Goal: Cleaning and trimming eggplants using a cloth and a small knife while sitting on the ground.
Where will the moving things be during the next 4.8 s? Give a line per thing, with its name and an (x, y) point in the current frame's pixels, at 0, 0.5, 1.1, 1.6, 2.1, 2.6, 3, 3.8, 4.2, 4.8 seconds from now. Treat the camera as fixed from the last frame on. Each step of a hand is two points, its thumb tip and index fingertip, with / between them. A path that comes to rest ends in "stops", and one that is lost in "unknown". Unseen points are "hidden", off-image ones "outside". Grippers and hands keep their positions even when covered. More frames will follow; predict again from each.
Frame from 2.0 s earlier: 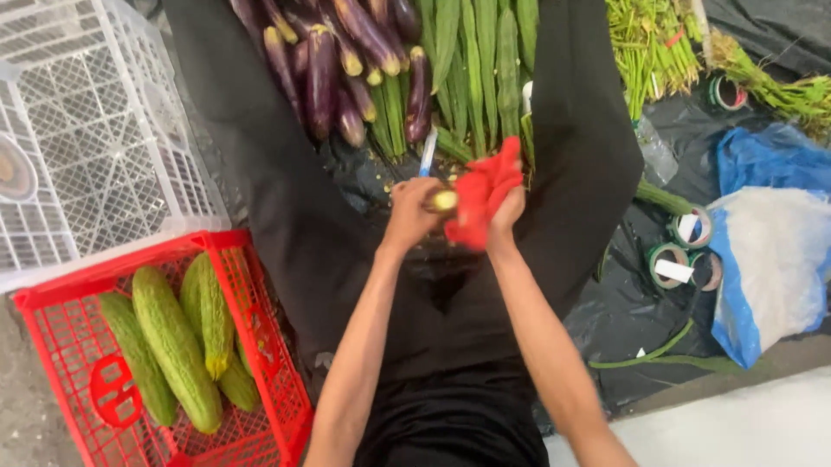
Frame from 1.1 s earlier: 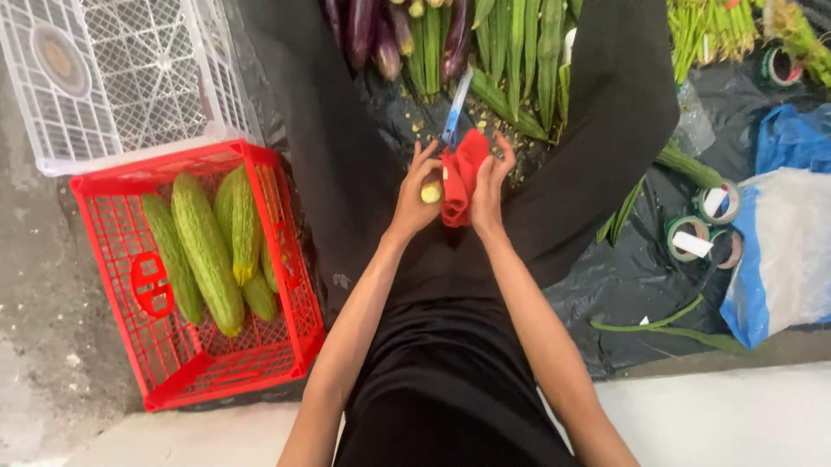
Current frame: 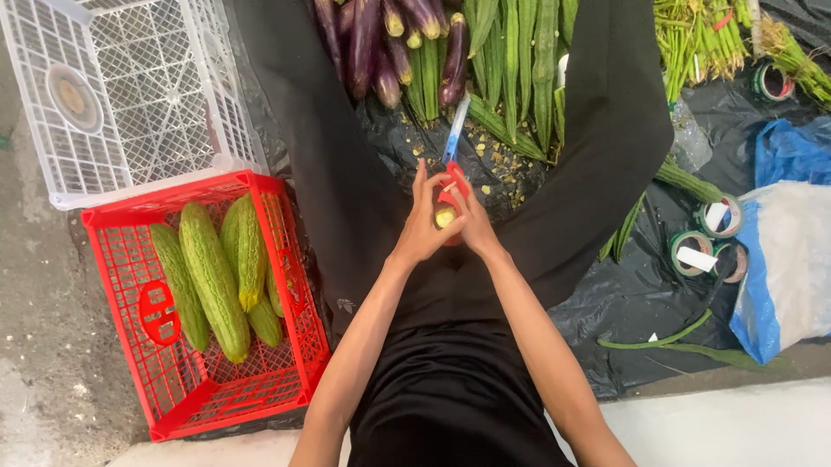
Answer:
red cloth: (454, 192) (433, 198) (449, 195) (449, 195) (457, 190) (433, 201) (441, 194) (451, 194) (428, 189) (469, 190)
thick purple eggplant: (445, 217) (424, 207) (436, 212) (437, 218) (456, 224) (426, 208) (436, 209) (421, 196) (413, 190) (412, 198)
left hand: (469, 220)/(450, 176) (429, 198)/(413, 157) (448, 207)/(431, 166) (450, 213)/(431, 165) (474, 236)/(472, 195) (436, 201)/(421, 157) (431, 198)/(411, 156) (409, 186)/(437, 170) (392, 171)/(424, 161) (412, 205)/(430, 182)
right hand: (452, 185)/(453, 168) (448, 207)/(427, 183) (451, 200)/(444, 186) (453, 206)/(450, 189) (454, 210)/(447, 197) (430, 217)/(431, 187) (421, 219)/(437, 184) (430, 196)/(446, 180) (407, 208)/(432, 172) (455, 209)/(457, 165)

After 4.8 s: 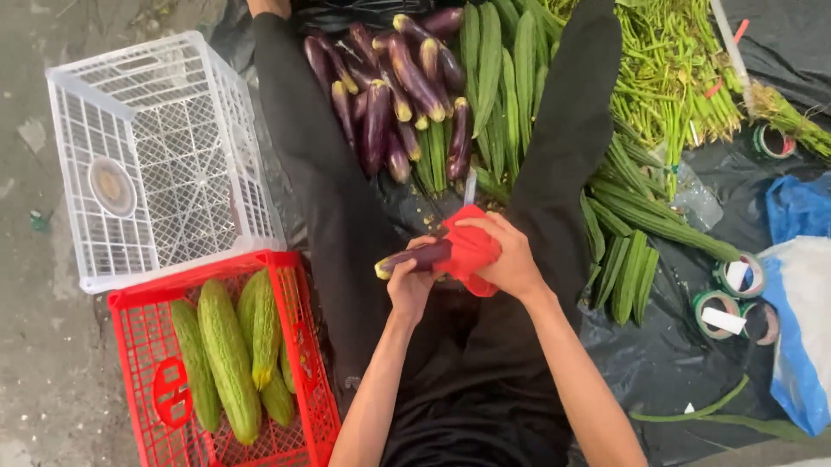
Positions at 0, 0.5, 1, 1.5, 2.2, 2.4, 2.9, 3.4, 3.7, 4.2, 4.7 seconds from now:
red cloth: (470, 249) (464, 271) (457, 273) (457, 190) (452, 195) (449, 199) (431, 192) (437, 153) (439, 139) (439, 157) (442, 150)
thick purple eggplant: (418, 258) (405, 277) (403, 283) (415, 207) (424, 215) (422, 218) (409, 209) (410, 185) (405, 168) (413, 192) (425, 198)
left hand: (417, 264)/(434, 243) (432, 264)/(433, 260) (436, 275)/(432, 258) (421, 232)/(394, 198) (417, 226)/(411, 202) (416, 229)/(407, 208) (405, 225)/(398, 214) (418, 208)/(411, 200) (425, 199)/(416, 210) (431, 207)/(419, 207) (429, 222)/(421, 227)
right hand: (458, 267)/(457, 227) (448, 297)/(448, 269) (442, 304)/(446, 277) (443, 215)/(463, 192) (447, 224)/(458, 214) (448, 230)/(459, 218) (439, 216)/(444, 197) (418, 190)/(416, 152) (420, 147)/(423, 128) (412, 142)/(424, 161) (413, 122)/(426, 156)

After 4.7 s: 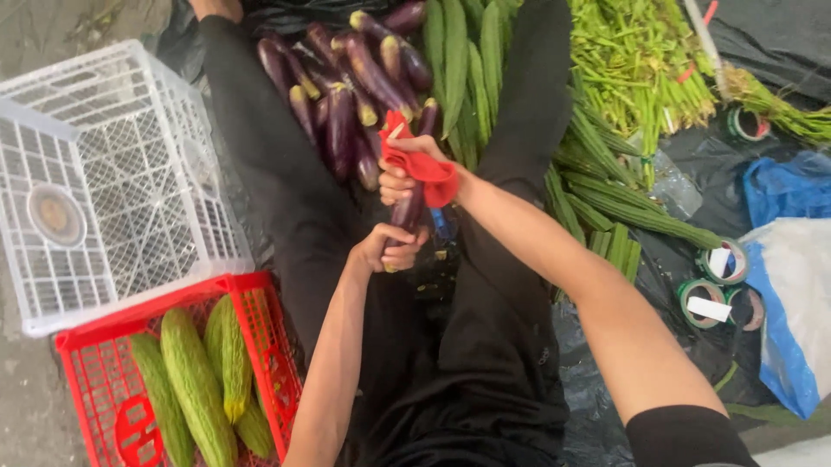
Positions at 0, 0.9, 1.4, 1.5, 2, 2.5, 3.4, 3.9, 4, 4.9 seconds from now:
red cloth: (421, 163) (423, 156) (424, 158) (423, 160) (420, 159) (419, 156) (442, 189) (443, 205) (447, 214) (469, 210)
thick purple eggplant: (406, 213) (407, 211) (408, 210) (408, 212) (405, 213) (409, 211) (408, 212) (371, 206) (338, 195) (208, 222)
left hand: (412, 236)/(405, 241) (400, 230)/(441, 225) (402, 232)/(446, 227) (402, 232)/(446, 227) (401, 234)/(446, 229) (410, 224)/(423, 233) (425, 249)/(410, 185) (406, 221)/(370, 190) (377, 218)/(331, 185) (199, 192)/(193, 206)
right hand: (389, 137)/(405, 170) (408, 121)/(390, 160) (405, 125)/(365, 144) (405, 125)/(363, 144) (406, 111)/(387, 167) (407, 109)/(391, 157) (413, 192)/(432, 202) (397, 209)/(430, 208) (401, 211)/(430, 208) (415, 211)/(439, 201)

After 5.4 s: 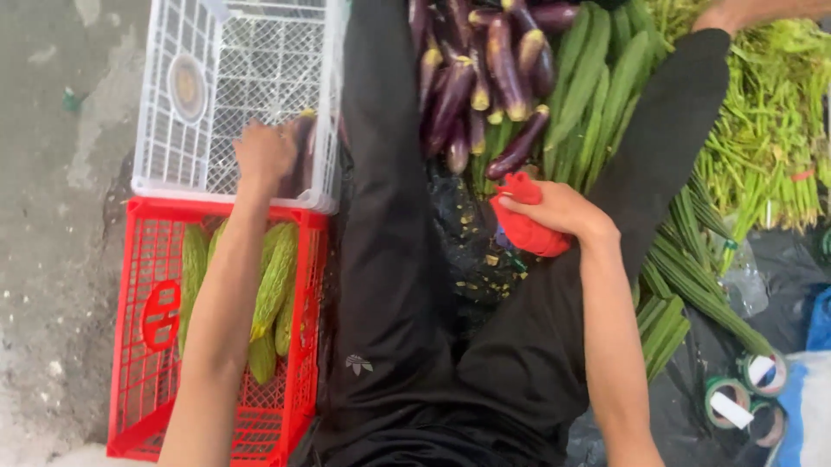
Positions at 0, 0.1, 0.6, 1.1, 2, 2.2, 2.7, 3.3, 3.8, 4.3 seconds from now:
red cloth: (526, 221) (520, 219) (470, 244) (470, 244) (470, 244) (470, 244) (472, 250) (516, 180) (468, 195) (516, 178)
thick purple eggplant: (297, 153) (311, 170) stops
slender curved purple eggplant: (519, 144) (519, 144) (519, 144) (532, 145) (461, 170) (472, 178) (473, 187) (486, 203) (487, 198) (489, 194)
left hand: (289, 121)/(280, 129) (278, 96)/(278, 105) (461, 214)/(458, 209) (476, 198)/(470, 197) (484, 179)/(476, 176) (494, 194)/(479, 190) (491, 200)/(473, 195) (490, 221)/(482, 207) (486, 219)/(480, 205) (481, 205)/(479, 187)
right hand: (497, 206)/(512, 200) (491, 208)/(505, 201) (490, 195)/(488, 175) (494, 173)/(496, 160) (477, 247)/(498, 237) (481, 245)/(498, 228) (489, 231)/(502, 222) (531, 164)/(533, 161) (464, 177)/(466, 167) (521, 138)/(522, 167)

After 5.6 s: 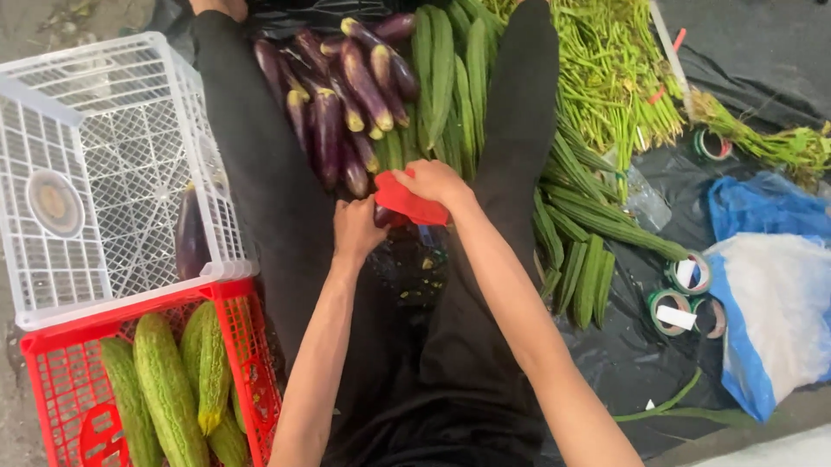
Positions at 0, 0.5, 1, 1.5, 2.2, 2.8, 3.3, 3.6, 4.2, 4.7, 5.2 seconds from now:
red cloth: (409, 200) (406, 199) (400, 194) (430, 261) (424, 262) (424, 258) (421, 242) (431, 259) (414, 249) (418, 265) (417, 257)
slender curved purple eggplant: (386, 215) (387, 216) (381, 216) (405, 277) (406, 277) (407, 276) (399, 261) (405, 265) (395, 267) (402, 271) (403, 266)
left hand: (389, 231)/(378, 205) (388, 229)/(375, 205) (393, 227)/(377, 206) (414, 284)/(403, 264) (413, 287)/(403, 272) (425, 294)/(417, 294) (423, 268)/(392, 231) (420, 287)/(405, 251) (417, 283)/(404, 281) (420, 290)/(410, 279) (418, 282)/(407, 252)
right hand: (395, 172)/(410, 185) (394, 171)/(409, 182) (389, 164)/(401, 176) (428, 232)/(435, 234) (429, 266)/(435, 253) (435, 257)/(437, 246) (439, 249)/(442, 240) (442, 255)/(448, 249) (432, 249)/(423, 233) (443, 274)/(436, 266) (439, 271)/(433, 262)

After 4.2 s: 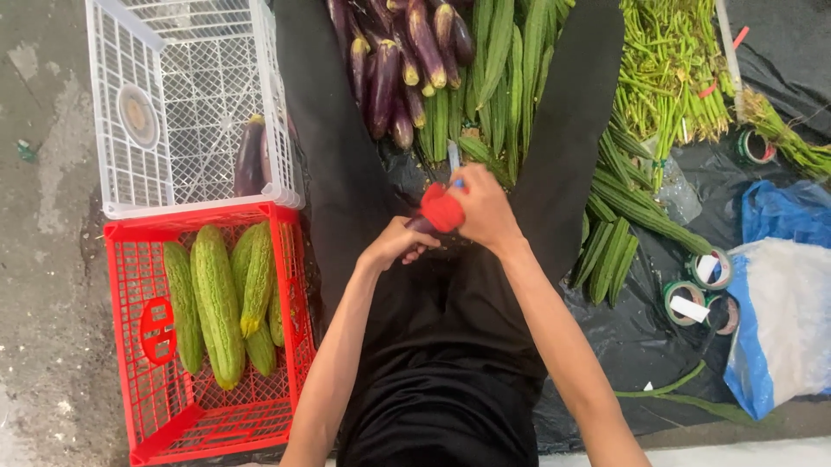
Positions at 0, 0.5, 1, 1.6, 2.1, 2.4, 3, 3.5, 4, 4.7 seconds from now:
red cloth: (441, 209) (442, 227) (442, 220) (445, 222) (445, 227) (442, 236) (440, 238) (439, 219) (431, 179) (447, 166)
slender curved purple eggplant: (421, 226) (427, 232) (428, 228) (432, 222) (431, 220) (430, 225) (426, 221) (422, 218) (414, 205) hidden
left hand: (440, 244)/(427, 241) (441, 252)/(433, 242) (440, 245)/(434, 215) (442, 236)/(430, 213) (447, 237)/(432, 218) (446, 246)/(433, 229) (440, 245)/(427, 232) (435, 228)/(417, 215) (440, 215)/(432, 220) (451, 201)/(435, 189)
right hand: (459, 213)/(452, 195) (466, 241)/(460, 232) (462, 237)/(458, 229) (458, 238)/(464, 227) (455, 251)/(463, 239) (451, 246)/(462, 244) (445, 246)/(456, 242) (453, 218)/(449, 206) (445, 205)/(423, 162) (470, 149)/(470, 108)

